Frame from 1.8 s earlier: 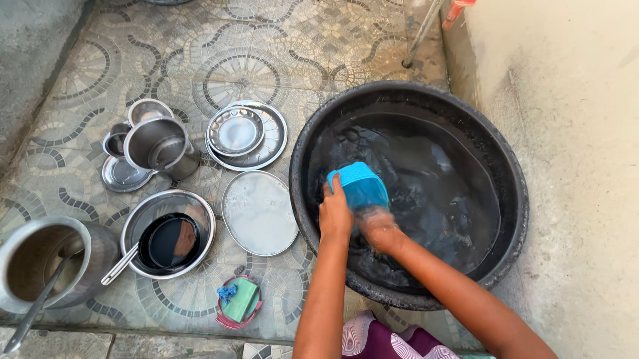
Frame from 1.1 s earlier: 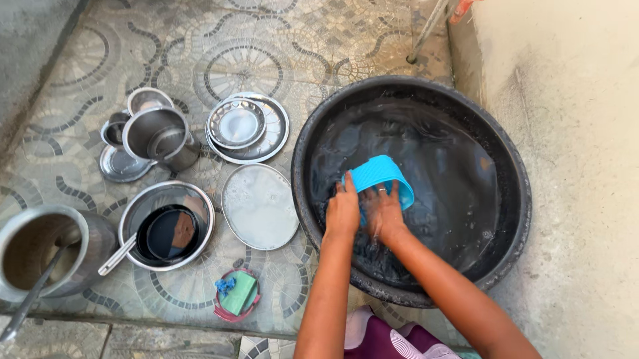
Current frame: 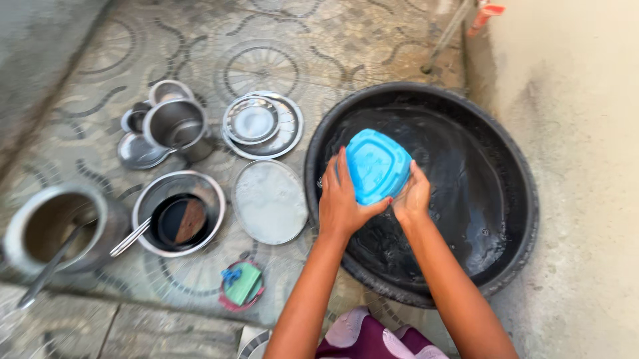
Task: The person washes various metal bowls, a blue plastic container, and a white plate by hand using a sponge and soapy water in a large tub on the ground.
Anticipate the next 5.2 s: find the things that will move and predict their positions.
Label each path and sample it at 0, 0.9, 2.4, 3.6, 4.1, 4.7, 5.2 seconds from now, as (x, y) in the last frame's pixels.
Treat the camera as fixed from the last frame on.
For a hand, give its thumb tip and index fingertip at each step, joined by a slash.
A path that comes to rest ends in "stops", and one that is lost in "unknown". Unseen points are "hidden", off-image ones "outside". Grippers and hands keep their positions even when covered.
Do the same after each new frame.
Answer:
blue plastic container: (376, 167) outside outside hidden hidden hidden hidden
left hand: (390, 201)/(341, 148) outside outside outside outside/(98, 321) outside outside
right hand: (414, 161)/(400, 155) outside outside (121, 195)/(125, 174) (126, 193)/(129, 174) (187, 185)/(191, 166) (275, 182)/(276, 160)

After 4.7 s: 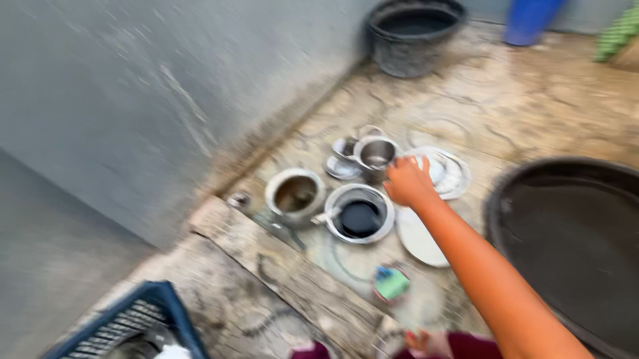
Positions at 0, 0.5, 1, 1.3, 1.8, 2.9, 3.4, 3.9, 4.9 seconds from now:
flat rimmed steel plate: (427, 235) (427, 235) (427, 235) (428, 240) (424, 239) (405, 218) (388, 217) (390, 220) (382, 221)
left hand: (448, 274)/(444, 234) outside/(537, 332) (399, 268)/(385, 259) (395, 273)/(393, 270) (401, 277)/(401, 273) (410, 255)/(408, 247) (378, 238)/(379, 237) (377, 229)/(378, 231) (368, 232)/(370, 237)
right hand: (388, 186)/(392, 175) (450, 200)/(454, 186) (431, 260)/(440, 256) (437, 266)/(455, 265) (441, 267)/(459, 256) (413, 237)/(422, 217) (408, 253)/(405, 250) (373, 304)/(371, 297) (395, 273)/(391, 269)

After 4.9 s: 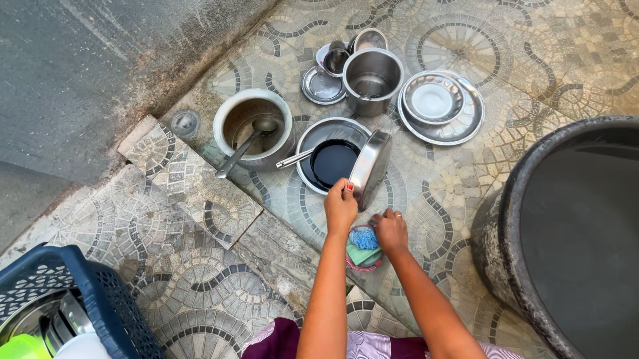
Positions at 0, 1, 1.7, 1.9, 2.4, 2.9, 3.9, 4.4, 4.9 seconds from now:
flat rimmed steel plate: (371, 169) (371, 170) (371, 166) (371, 164) (397, 183) (398, 200) (418, 225) (430, 210) (431, 208)
small blue scrubber: (364, 238) (363, 238) (355, 261) (383, 215) (447, 195) (444, 295) hidden hidden (511, 193)
left hand: (350, 184)/(352, 189) (350, 185)/(353, 189) (353, 183)/(354, 189) (354, 176)/(360, 184) (362, 171)/(372, 191) (364, 186)/(379, 218) (389, 198)/(387, 206) (393, 201)/(390, 202) (365, 190)/(383, 202)
right hand: (379, 224)/(375, 218) (353, 254)/(354, 235) (361, 262)/(358, 253) (391, 213)/(391, 207) (441, 152)/(435, 140) (414, 203)/(415, 197) (443, 201)/(438, 188) (478, 176)/(470, 166) (485, 149)/(472, 147)

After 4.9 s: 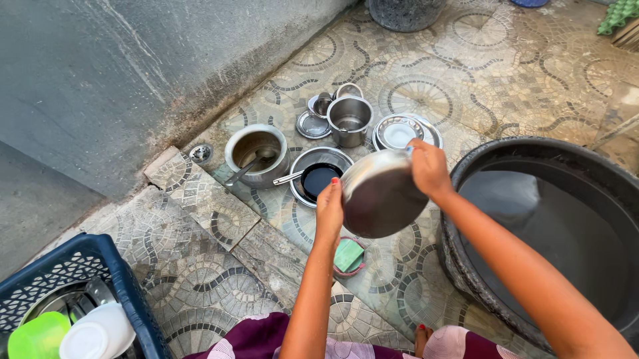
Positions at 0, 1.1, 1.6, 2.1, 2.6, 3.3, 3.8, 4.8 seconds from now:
flat rimmed steel plate: (384, 193) (394, 184) (381, 182) (386, 194) (393, 199) (386, 189) (375, 188) (376, 197)
small blue scrubber: (409, 151) hidden (349, 201) hidden hidden (393, 149) (384, 178) (368, 237)
left hand: (336, 179)/(350, 190) (335, 188)/(347, 185) (329, 196)/(339, 189) (337, 201)/(344, 196) (341, 203)/(350, 198) (325, 194)/(334, 190) (313, 196)/(327, 192) (338, 196)/(336, 177)
right hand: (414, 147)/(408, 148) (366, 174)/(362, 147) (359, 208)/(346, 186) (401, 105)/(401, 136) (387, 111)/(386, 139) (390, 161)/(396, 139) (436, 148)/(430, 161) (377, 245)/(359, 235)

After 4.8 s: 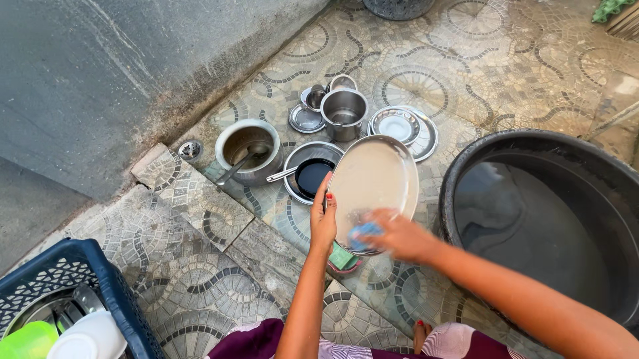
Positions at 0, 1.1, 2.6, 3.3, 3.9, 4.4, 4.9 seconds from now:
flat rimmed steel plate: (371, 194) (353, 190) (393, 218) (375, 208) (396, 217) (372, 212) (369, 208)
small blue scrubber: (364, 234) (360, 238) (365, 201) (369, 244) (405, 176) (400, 200) (354, 208)
left hand: (333, 194)/(331, 175) (312, 189)/(307, 174) (352, 211)/(350, 188) (335, 200)/(334, 182) (356, 210)/(353, 187) (334, 207)/(332, 186) (328, 205)/(326, 185)
right hand: (374, 243)/(355, 233) (372, 247)/(363, 239) (366, 235)/(356, 222) (374, 250)/(382, 240) (411, 165)/(413, 164) (408, 225)/(406, 214) (369, 235)/(358, 222)

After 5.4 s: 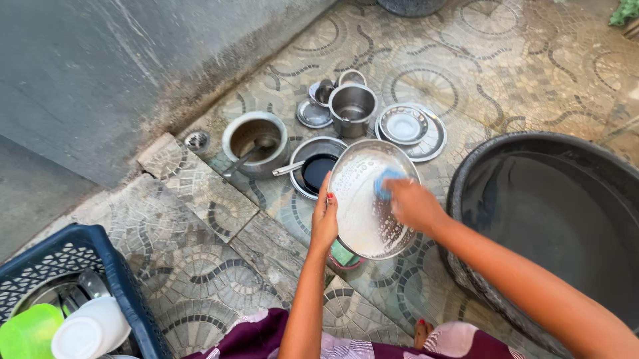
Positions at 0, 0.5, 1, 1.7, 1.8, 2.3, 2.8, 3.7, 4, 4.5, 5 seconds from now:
flat rimmed steel plate: (374, 198) (383, 213) (371, 209) (385, 216) (379, 212) (380, 210) (364, 202) (364, 223) (364, 210) (388, 189) (386, 187)
small blue scrubber: (386, 183) (398, 173) (380, 184) (354, 200) (348, 238) (343, 223) (339, 222) (356, 237) (361, 242) (365, 225) (367, 213)
left hand: (334, 194)/(330, 172) (343, 200)/(342, 179) (333, 201)/(330, 181) (347, 207)/(345, 184) (337, 202)/(335, 182) (335, 200)/(334, 182) (324, 199)/(321, 179) (336, 212)/(330, 197) (334, 208)/(327, 197) (335, 206)/(330, 198) (322, 218)/(317, 198)
right hand: (395, 198)/(384, 182) (407, 188)/(395, 165) (405, 204)/(405, 193) (363, 232)/(351, 200) (370, 267)/(347, 242) (362, 255)/(342, 242) (363, 241)/(340, 226) (364, 252)/(390, 261) (355, 248)/(360, 241) (370, 222)/(372, 214) (360, 219)/(369, 214)

